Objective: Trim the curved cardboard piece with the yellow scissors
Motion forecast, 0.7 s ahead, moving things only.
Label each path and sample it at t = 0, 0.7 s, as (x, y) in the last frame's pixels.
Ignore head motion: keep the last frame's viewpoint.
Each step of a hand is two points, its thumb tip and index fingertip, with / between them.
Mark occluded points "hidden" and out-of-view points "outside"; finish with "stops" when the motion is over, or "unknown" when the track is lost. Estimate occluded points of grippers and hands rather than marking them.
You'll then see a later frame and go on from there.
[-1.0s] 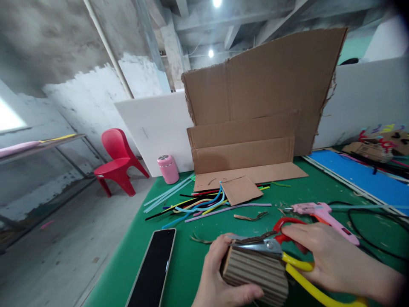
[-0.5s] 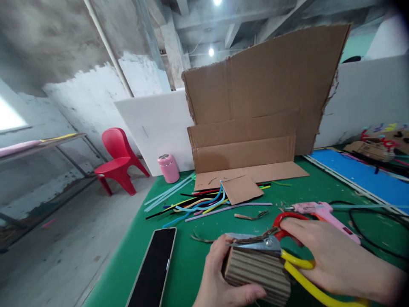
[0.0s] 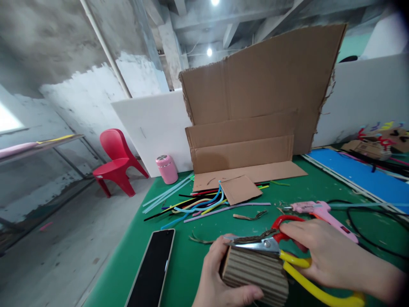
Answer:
yellow and red handled scissors: (284, 252) (292, 231)
left hand: (262, 302)/(243, 244) (256, 291)/(237, 239)
right hand: (282, 257)/(289, 251) (282, 235)/(283, 222)

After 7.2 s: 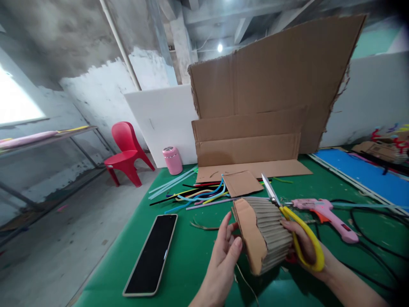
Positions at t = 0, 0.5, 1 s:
yellow and red handled scissors: (289, 220) (285, 223) (280, 224)
curved corrugated cardboard piece: (262, 235) (255, 240) (243, 234)
left hand: (238, 237)/(232, 214) (235, 240)/(236, 216) (228, 228)/(230, 226)
right hand: (279, 220)/(280, 231) (271, 220)/(269, 225) (270, 222)/(267, 229)

